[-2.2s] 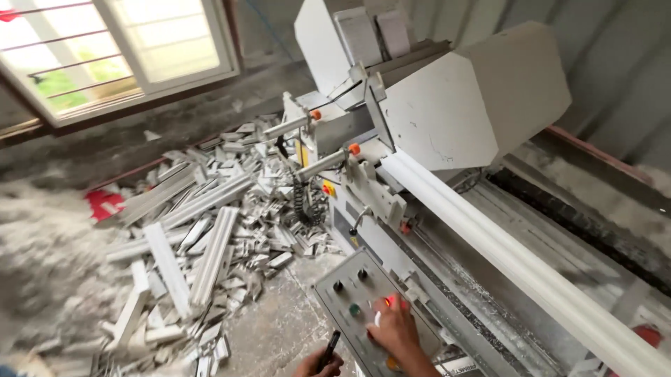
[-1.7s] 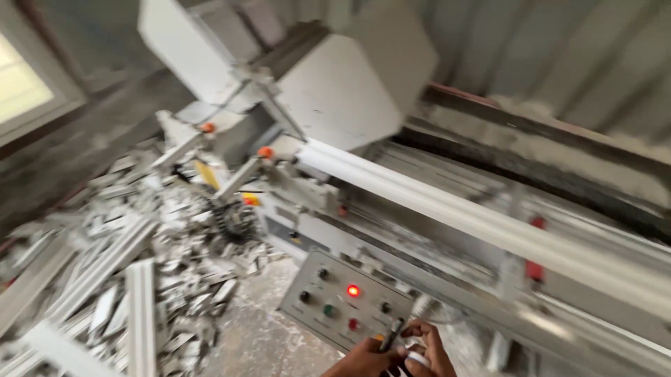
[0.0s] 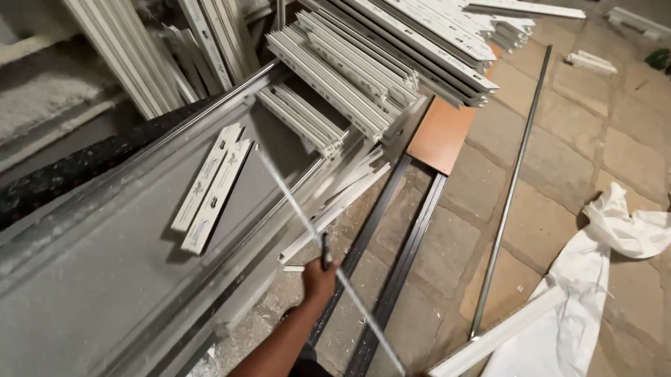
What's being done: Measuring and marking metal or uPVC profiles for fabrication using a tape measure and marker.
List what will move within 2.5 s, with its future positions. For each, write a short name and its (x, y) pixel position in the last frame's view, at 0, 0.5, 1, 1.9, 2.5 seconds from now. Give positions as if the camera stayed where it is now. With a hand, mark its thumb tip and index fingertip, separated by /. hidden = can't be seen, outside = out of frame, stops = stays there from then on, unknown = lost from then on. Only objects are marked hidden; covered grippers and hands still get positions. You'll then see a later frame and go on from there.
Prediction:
black marker: (325, 251) (338, 139) (327, 105) (329, 120) (332, 125)
left hand: (334, 262)/(332, 266) (350, 147)/(347, 155) (339, 114)/(339, 117) (339, 126)/(336, 132) (344, 130)/(342, 133)

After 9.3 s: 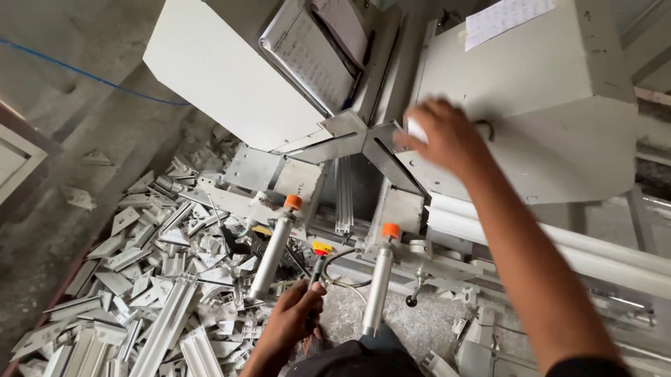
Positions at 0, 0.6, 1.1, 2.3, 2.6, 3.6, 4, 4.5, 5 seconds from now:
black marker: (316, 274) (306, 254) (324, 242) (289, 122) (265, 36) (274, 44) (272, 44) (272, 43) (253, 37)
white and blue tape measure: (416, 128) (407, 111) (400, 101) stops
blue-capped pen: hidden hidden (348, 150) (419, 191) (351, 53) (316, 69) (317, 67) (319, 61) (440, 138)
left hand: (320, 284)/(325, 295) (312, 262)/(318, 269) (345, 234)/(334, 231) (299, 130)/(298, 129) (280, 71)/(240, 33) (279, 81)/(253, 50) (276, 80)/(251, 48) (277, 80)/(250, 48) (271, 65)/(246, 55)
right hand: (397, 142)/(408, 124) (352, 108)/(342, 99) (377, 156)/(369, 158) (417, 170)/(401, 171) (327, 31)/(315, 44) (294, 83)/(295, 79) (294, 81)/(295, 78) (297, 71)/(298, 70) (407, 142)/(405, 142)

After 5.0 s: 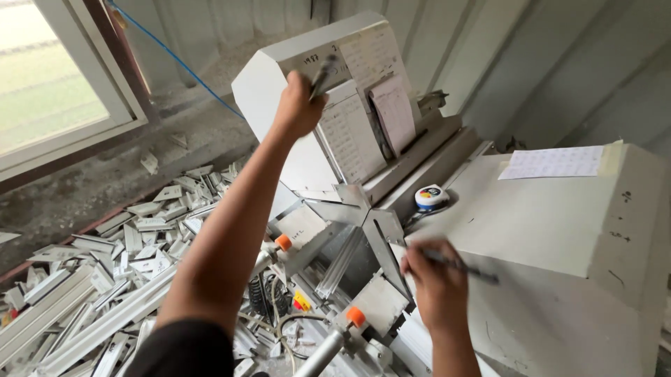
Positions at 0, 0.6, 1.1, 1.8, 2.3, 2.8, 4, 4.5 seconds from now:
black marker: (320, 79) (317, 327) (322, 359) outside outside (422, 246) hidden hidden
blue-capped pen: (456, 265) outside outside outside outside hidden hidden hidden
grey sliding saw head with clamp: (545, 257) (545, 257) (545, 257) (545, 257) (545, 257) (545, 257) (545, 257) (594, 368)
left hand: (325, 109)/(307, 92) (333, 336)/(342, 345) outside/(355, 368) outside outside (423, 249)/(416, 249) outside/(391, 373) outside
right hand: (415, 250)/(415, 248) outside/(389, 365) outside outside outside outside outside outside

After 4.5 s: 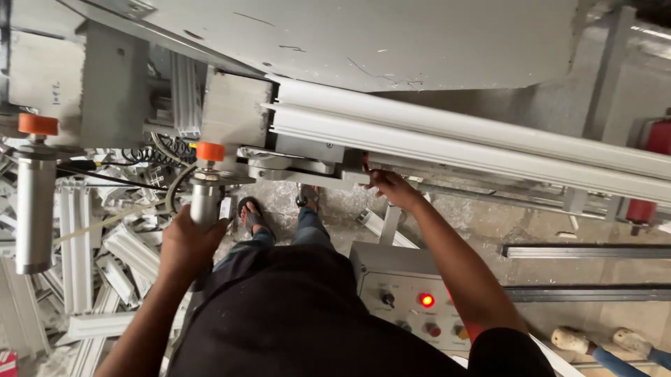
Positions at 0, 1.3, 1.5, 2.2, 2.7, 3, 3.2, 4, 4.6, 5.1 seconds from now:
black air blow gun: (15, 180) (15, 180) (15, 180) (15, 180) (15, 180) (15, 180) (15, 180) (42, 197) (50, 300) (111, 259)
grey sliding saw head with clamp: (388, 42) (267, 37) (277, 33) (176, 1) (246, 33) (214, 26) (59, 60) (99, 57) outside outside
left hand: (225, 223)/(203, 217) (257, 243)/(257, 230) (288, 239)/(289, 227) (247, 274)/(254, 261) (320, 241)/(331, 232) (317, 239)/(329, 232) (223, 258)/(249, 239) (5, 187)/outside (50, 307)/(52, 301) (103, 273)/(107, 256)
right hand: (375, 174)/(367, 172) (139, 256)/(161, 245) (150, 253)/(163, 246) (183, 232)/(202, 228) (241, 225)/(257, 223) (225, 200)/(237, 199) (223, 222)/(232, 202) (248, 233)/(265, 210) (155, 244)/(163, 233) (158, 223)/(154, 234)

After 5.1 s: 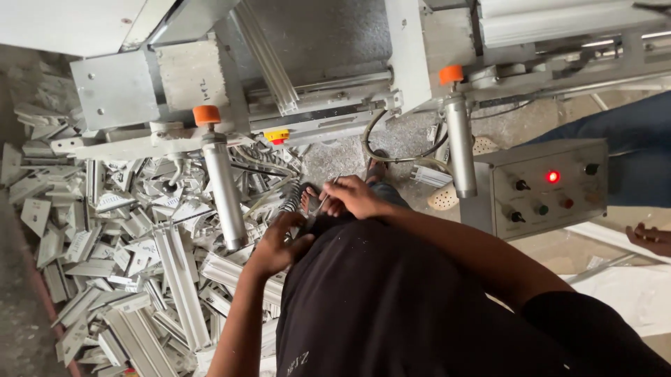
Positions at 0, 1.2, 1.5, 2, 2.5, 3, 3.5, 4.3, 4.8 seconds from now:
black air blow gun: (304, 226) (273, 194) (275, 192) (292, 192) (309, 162) (308, 149) (298, 194) (149, 194) (87, 210)
left hand: (308, 237)/(300, 224) (285, 199)/(275, 206) (284, 198)/(274, 207) (303, 203)/(303, 198) (318, 169)/(315, 180) (321, 156)/(318, 167) (306, 207)/(298, 213) (158, 190)/(165, 197) (102, 202)/(103, 204)
right hand: (328, 186)/(323, 198) (350, 175)/(342, 191) (350, 176)/(342, 192) (351, 177)/(343, 192) (361, 182)/(355, 199) (379, 195)/(371, 208) (366, 184)/(360, 197) (356, 185)/(352, 193) (358, 198)/(360, 202)

